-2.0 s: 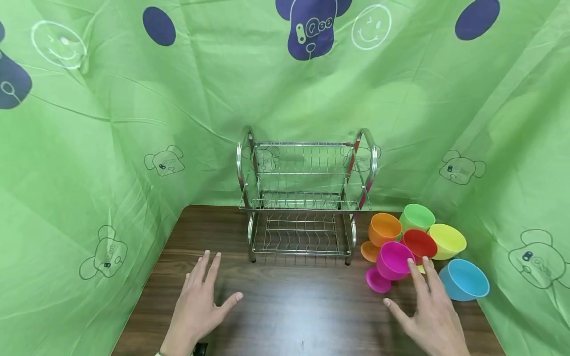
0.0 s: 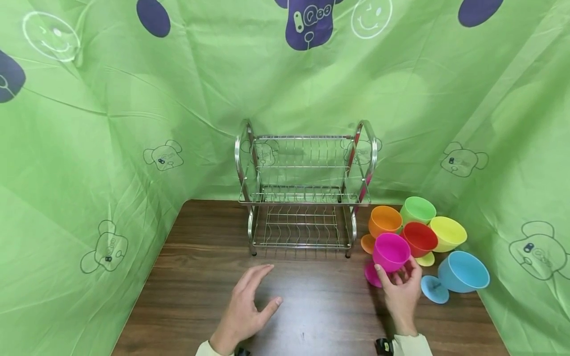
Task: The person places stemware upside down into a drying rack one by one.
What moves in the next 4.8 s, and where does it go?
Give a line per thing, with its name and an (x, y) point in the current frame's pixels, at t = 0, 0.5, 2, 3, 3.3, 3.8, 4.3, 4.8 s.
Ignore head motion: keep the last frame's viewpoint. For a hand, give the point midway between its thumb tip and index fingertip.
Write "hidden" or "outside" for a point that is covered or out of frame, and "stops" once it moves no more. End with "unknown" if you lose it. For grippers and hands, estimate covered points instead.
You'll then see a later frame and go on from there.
pink plastic goblet: (388, 257) (377, 258) (341, 283) (329, 291) (326, 285) (328, 275) (333, 274) (335, 277)
left hand: (275, 284) (288, 288) (314, 294) (314, 299) (310, 291) (307, 283) stops
right hand: (393, 262) (382, 263) (341, 289) (323, 302) (324, 295) (343, 282) stops

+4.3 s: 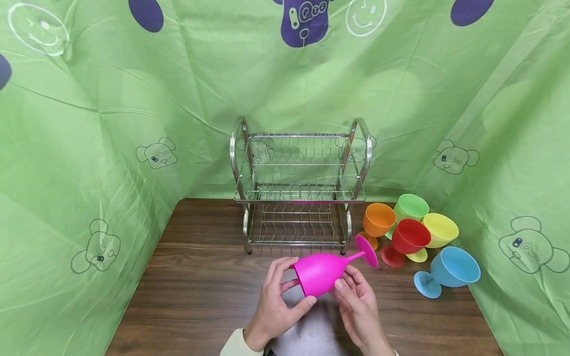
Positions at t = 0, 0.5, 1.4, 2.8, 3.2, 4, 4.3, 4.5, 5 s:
pink plastic goblet: (329, 271) (330, 273) (327, 262) (279, 169) (267, 158) (262, 165) stops
left hand: (305, 280) (305, 284) (278, 264) (243, 228) stops
right hand: (338, 275) (337, 277) (334, 263) (278, 166) (264, 154) (259, 163) (259, 164) (259, 165) (263, 162)

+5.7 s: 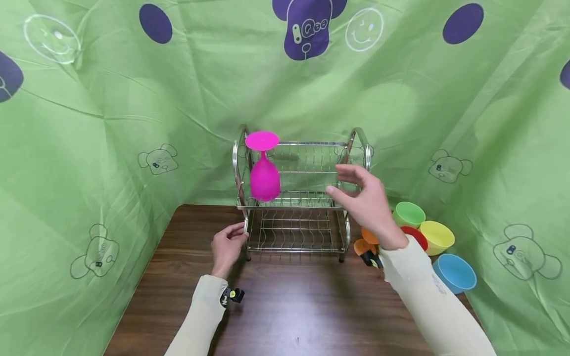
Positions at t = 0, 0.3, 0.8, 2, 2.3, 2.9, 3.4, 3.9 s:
blue plastic goblet: (455, 274) (455, 274) (455, 274) (455, 274) (453, 273) (451, 271) (451, 270) (432, 256)
right hand: (331, 177) (372, 199) (437, 241) (471, 279) (463, 280) (455, 282) (459, 283) (440, 270)

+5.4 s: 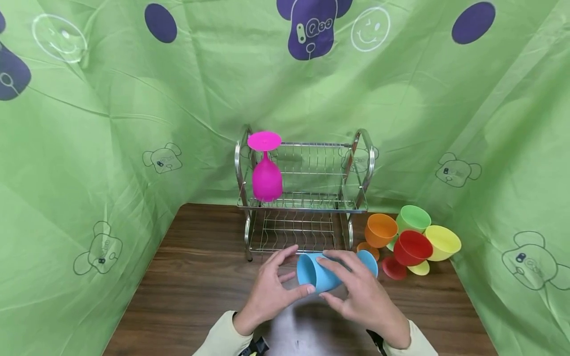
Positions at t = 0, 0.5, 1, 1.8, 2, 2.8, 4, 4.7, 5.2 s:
blue plastic goblet: (327, 271) (321, 270) (320, 267) (322, 254) (324, 258) (328, 263) (332, 223) (323, 182) (308, 164)
left hand: (304, 268) (303, 272) (298, 268) (292, 263) (294, 265) (298, 269) (254, 249) (247, 242) (245, 234)
right hand: (317, 280) (305, 280) (314, 278) (342, 269) (340, 267) (335, 266) (339, 226) (330, 178) (309, 159)

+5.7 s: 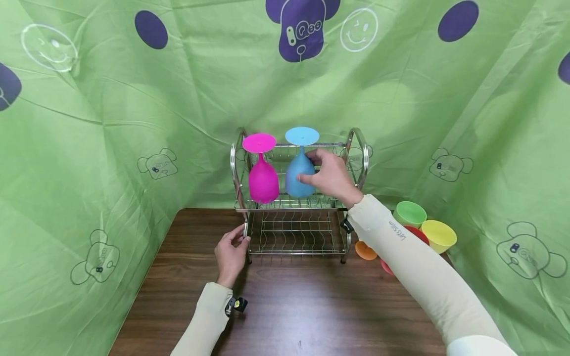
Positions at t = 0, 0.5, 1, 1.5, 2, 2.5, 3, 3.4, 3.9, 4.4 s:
red plastic goblet: (416, 235) (416, 235) (416, 235) (416, 235) (416, 235) (416, 235) (416, 235) (416, 235) (407, 246) (405, 246)
right hand: (300, 167) (300, 168) (306, 168) (333, 165) (384, 193) (428, 237) (431, 254) (419, 252) (416, 251) (414, 251)

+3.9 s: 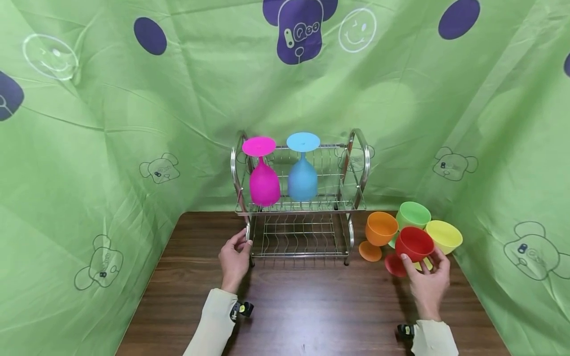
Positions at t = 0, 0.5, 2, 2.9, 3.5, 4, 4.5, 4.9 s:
red plastic goblet: (411, 248) (405, 245) (354, 262) (313, 283) (316, 281) (317, 273) (314, 269) (319, 278)
left hand: (245, 236) (245, 236) (272, 258) (303, 281) (302, 282) (295, 276) (292, 276) (295, 283)
right hand: (420, 253) (419, 253) (360, 262) (308, 289) (307, 290) (327, 276) (335, 272) (332, 275)

